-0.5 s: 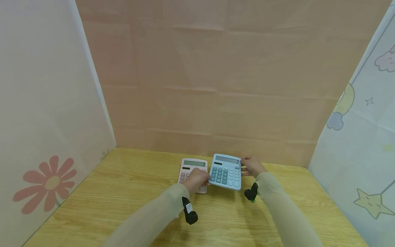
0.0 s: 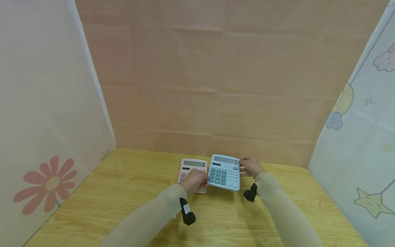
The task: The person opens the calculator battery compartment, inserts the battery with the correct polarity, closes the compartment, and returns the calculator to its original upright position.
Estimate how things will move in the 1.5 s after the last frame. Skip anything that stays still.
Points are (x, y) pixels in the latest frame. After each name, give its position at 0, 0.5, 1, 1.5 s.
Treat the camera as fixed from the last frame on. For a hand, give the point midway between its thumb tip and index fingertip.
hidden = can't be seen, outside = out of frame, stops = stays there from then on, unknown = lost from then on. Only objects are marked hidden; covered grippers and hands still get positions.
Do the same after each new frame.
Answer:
left hand: (211, 181) (210, 179) (210, 179) (208, 172)

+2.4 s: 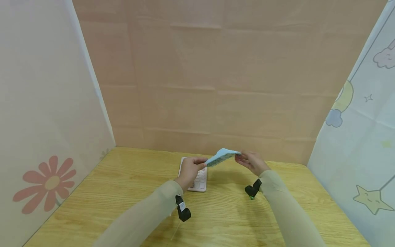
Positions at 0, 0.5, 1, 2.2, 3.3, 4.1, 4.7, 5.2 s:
light blue calculator: (222, 157) (221, 159) (220, 161) (219, 167) (219, 173) (219, 192) (219, 203) (219, 209)
light blue battery cover: hidden (229, 155) (228, 157) (227, 164) (227, 171) (228, 189) (228, 200) (228, 205)
left hand: (210, 163) (208, 162) (204, 161) (204, 166) (203, 173) (202, 193) (202, 203) (201, 210)
right hand: (244, 153) (242, 157) (241, 157) (239, 160) (238, 166) (239, 183) (239, 193) (239, 197)

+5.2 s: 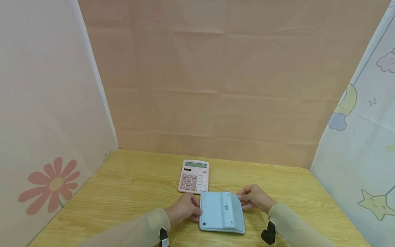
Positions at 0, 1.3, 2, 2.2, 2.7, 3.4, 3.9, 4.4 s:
right hand: (241, 200) (241, 203) (241, 204) (241, 204) (239, 199) (230, 208) stops

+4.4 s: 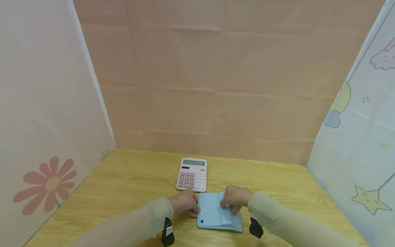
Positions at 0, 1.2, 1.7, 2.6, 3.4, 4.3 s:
light blue battery cover: (228, 210) (229, 208) (228, 205) (229, 205) (235, 198) (254, 184)
right hand: (228, 208) (228, 204) (229, 208) (232, 211) (239, 202) (259, 189)

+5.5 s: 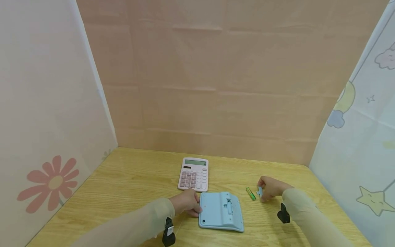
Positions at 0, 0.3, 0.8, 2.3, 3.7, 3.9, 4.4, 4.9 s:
green battery: (251, 193) (251, 193) (251, 193) (251, 198) (231, 198) (230, 199) (229, 205) (229, 206)
right hand: (265, 197) (266, 197) (261, 186) (253, 193) (232, 198) (231, 198) (231, 203) (231, 204)

